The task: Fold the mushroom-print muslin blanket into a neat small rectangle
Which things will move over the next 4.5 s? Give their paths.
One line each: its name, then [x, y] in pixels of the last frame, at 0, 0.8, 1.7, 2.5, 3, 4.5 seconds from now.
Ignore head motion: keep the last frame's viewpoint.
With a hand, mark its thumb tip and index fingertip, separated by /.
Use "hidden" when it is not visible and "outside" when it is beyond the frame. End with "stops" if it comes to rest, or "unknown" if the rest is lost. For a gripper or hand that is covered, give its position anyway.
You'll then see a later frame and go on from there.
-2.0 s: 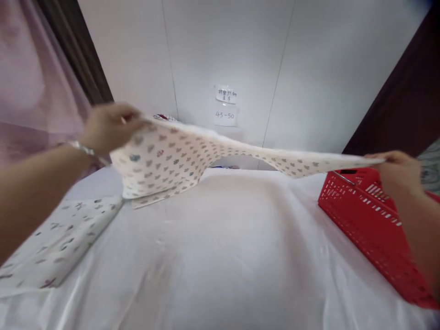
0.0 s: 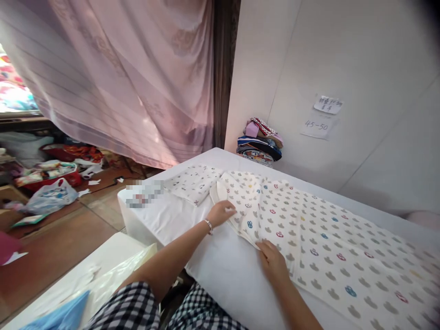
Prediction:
mushroom-print muslin blanket: [309, 229] [298, 226] [300, 227] [300, 228] [295, 233] [292, 243]
left hand: [234, 211]/[234, 210] [214, 199]/[216, 201] [213, 197]/[214, 202] [210, 199]/[209, 199] [187, 180]/[187, 184] [241, 230]/[238, 235]
right hand: [263, 250]/[254, 245] [262, 250]/[256, 245] [262, 248]/[256, 245] [261, 248]/[255, 245] [250, 260]/[246, 266] [303, 206]/[303, 208]

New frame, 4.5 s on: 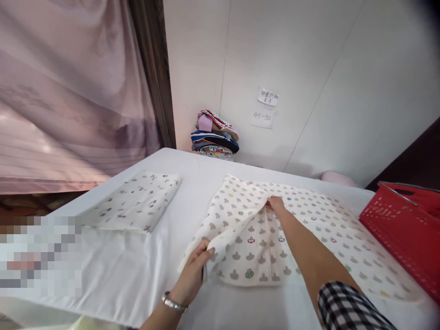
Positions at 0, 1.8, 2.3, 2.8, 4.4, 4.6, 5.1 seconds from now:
mushroom-print muslin blanket: [265, 234] [313, 207] [308, 211] [317, 230] [285, 212] [286, 184] [280, 171]
left hand: [215, 248]/[213, 254] [372, 263]/[362, 258] [394, 271]/[389, 270] [312, 222]/[309, 216] [239, 191]/[233, 196] unknown

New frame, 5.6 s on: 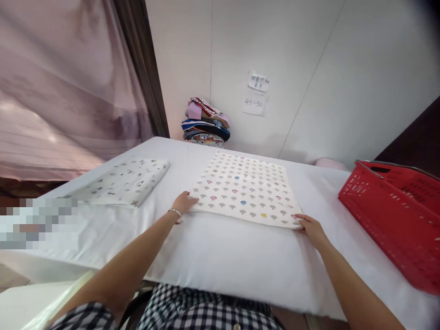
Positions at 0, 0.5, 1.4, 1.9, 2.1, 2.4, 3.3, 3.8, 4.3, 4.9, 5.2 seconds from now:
left hand: [198, 197]/[192, 194] [217, 216]/[220, 212] [217, 211]/[220, 212] [215, 212]/[222, 213] [219, 215]/[223, 213] [221, 213]/[222, 214] stops
right hand: [299, 221]/[296, 215] [256, 225]/[251, 222] [256, 219]/[249, 217] [260, 222]/[251, 220] [258, 222]/[250, 219] [254, 221]/[250, 219] [255, 219]/[252, 219] [257, 219]/[253, 220] [261, 218]/[257, 220] [261, 221]/[253, 215] [258, 219]/[252, 217]

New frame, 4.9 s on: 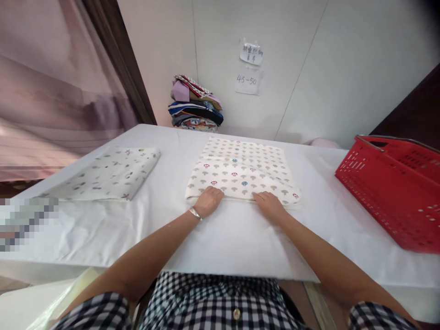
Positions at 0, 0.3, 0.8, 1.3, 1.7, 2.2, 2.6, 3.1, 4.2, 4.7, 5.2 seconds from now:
left hand: [219, 197]/[221, 200] [218, 197]/[221, 199] [205, 200]/[210, 201] [184, 201]/[189, 198] [214, 200]/[219, 194] [236, 207]/[235, 193] [234, 208]/[236, 193] [234, 208]/[235, 196] [232, 203]/[235, 199] [233, 204]/[234, 198] [232, 210]/[235, 197]
right hand: [261, 203]/[252, 199] [258, 202]/[252, 201] [263, 206]/[253, 203] [262, 207]/[253, 204] [261, 206]/[252, 204] [258, 180]/[252, 181] [251, 163]/[252, 159] [237, 153]/[239, 149] [215, 152]/[216, 148] [251, 159]/[251, 155] [268, 164]/[268, 160]

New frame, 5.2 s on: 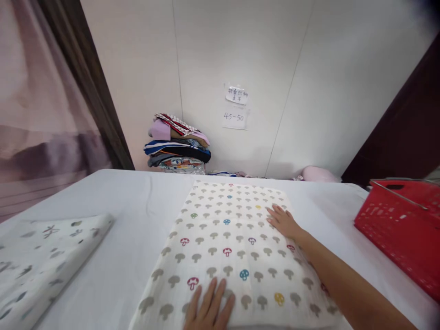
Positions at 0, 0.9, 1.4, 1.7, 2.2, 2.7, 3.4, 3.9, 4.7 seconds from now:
mushroom-print muslin blanket: [235, 238] [235, 238] [235, 238] [235, 238] [235, 238] [245, 240] stops
left hand: [232, 329]/[235, 297] outside/[237, 293] [145, 313]/[149, 294] [175, 274]/[173, 256] [190, 278]/[189, 260] [226, 322]/[229, 314] [237, 315]/[238, 309] [235, 312]/[237, 308] [254, 306]/[255, 297]
right hand: [272, 215]/[271, 207] [297, 309]/[287, 277] [314, 314]/[306, 283] [314, 313]/[305, 282] [300, 317]/[289, 286] [308, 322]/[290, 304] [322, 316]/[307, 307] [323, 311]/[307, 306] [305, 312]/[295, 311]

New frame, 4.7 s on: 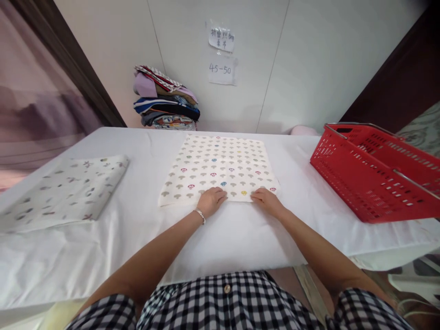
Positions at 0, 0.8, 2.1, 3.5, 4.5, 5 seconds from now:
mushroom-print muslin blanket: [221, 168] [221, 167] [220, 162] [215, 161] [215, 159] [218, 168]
left hand: [225, 197]/[227, 195] [225, 190]/[224, 192] [229, 201]/[232, 201] [228, 208]/[227, 207] [226, 202]/[229, 205] [230, 200]/[232, 200]
right hand: [254, 197]/[250, 199] [252, 191]/[251, 194] [234, 180]/[230, 173] [244, 152]/[246, 148] [261, 178]/[259, 172] [277, 199]/[270, 194]

